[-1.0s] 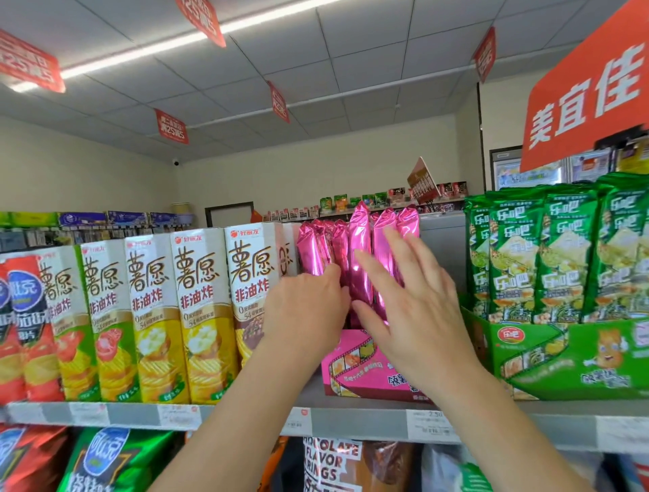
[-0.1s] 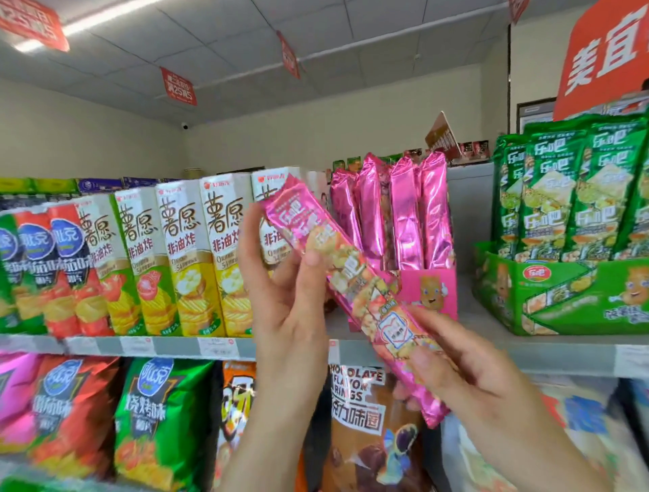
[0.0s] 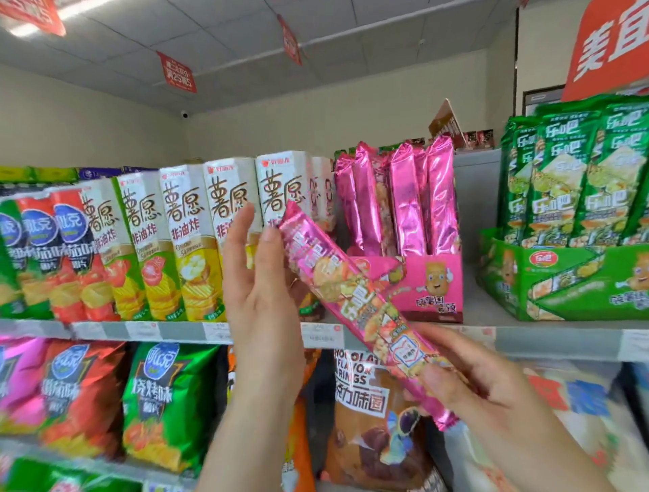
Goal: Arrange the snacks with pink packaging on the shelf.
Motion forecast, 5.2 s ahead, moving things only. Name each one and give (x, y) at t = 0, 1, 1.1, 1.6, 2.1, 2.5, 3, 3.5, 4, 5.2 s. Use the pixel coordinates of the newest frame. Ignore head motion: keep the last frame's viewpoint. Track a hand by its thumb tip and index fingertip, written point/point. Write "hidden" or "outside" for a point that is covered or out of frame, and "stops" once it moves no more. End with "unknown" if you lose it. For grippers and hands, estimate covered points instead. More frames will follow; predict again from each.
long pink foil snack pack: (363, 309) (369, 358) (378, 357) (378, 340) (365, 305) (378, 337) (359, 285) (343, 262) (277, 151) (357, 207)
left hand: (275, 233)/(273, 204) (314, 259)/(323, 273) (314, 262)/(321, 266) (353, 269)/(302, 236) (404, 306)/(363, 269) (374, 300)/(377, 267) (426, 323)/(410, 315) (372, 284)/(367, 265) (314, 182)/(294, 167) (374, 233)/(354, 232)
right hand: (425, 376)/(405, 325) (440, 405)/(407, 361) (432, 401)/(416, 360) (407, 399)/(417, 352) (427, 384)/(410, 342) (441, 392)/(382, 375) (386, 392)/(397, 316) (403, 382)/(413, 317) (424, 253)/(425, 219) (382, 176)/(369, 141)

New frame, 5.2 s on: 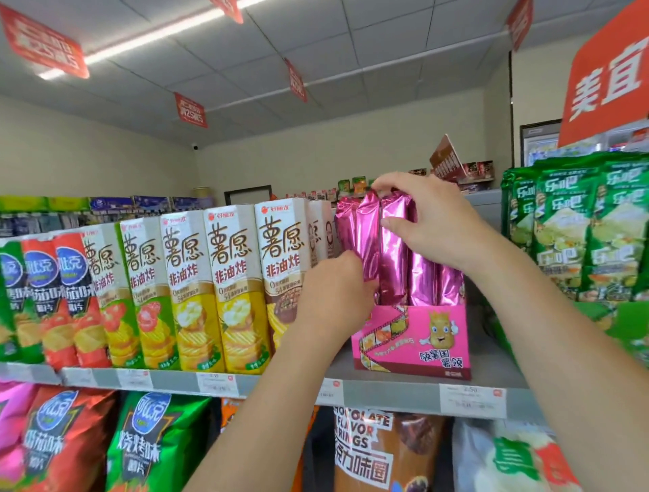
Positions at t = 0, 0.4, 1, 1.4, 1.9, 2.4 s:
pink display box of snack packs: (410, 331) (410, 331) (406, 343) (422, 328) (426, 334) (442, 332)
left hand: (377, 275)/(356, 273) (365, 275)/(354, 229) (401, 365)/(386, 301) (393, 329)/(387, 317) (364, 324)/(363, 306) (393, 325)/(383, 293)
right hand: (383, 219)/(370, 184) (421, 262)/(437, 224) (374, 309)/(373, 313) (440, 305)/(439, 277) (432, 320)/(436, 305) (506, 330)/(489, 300)

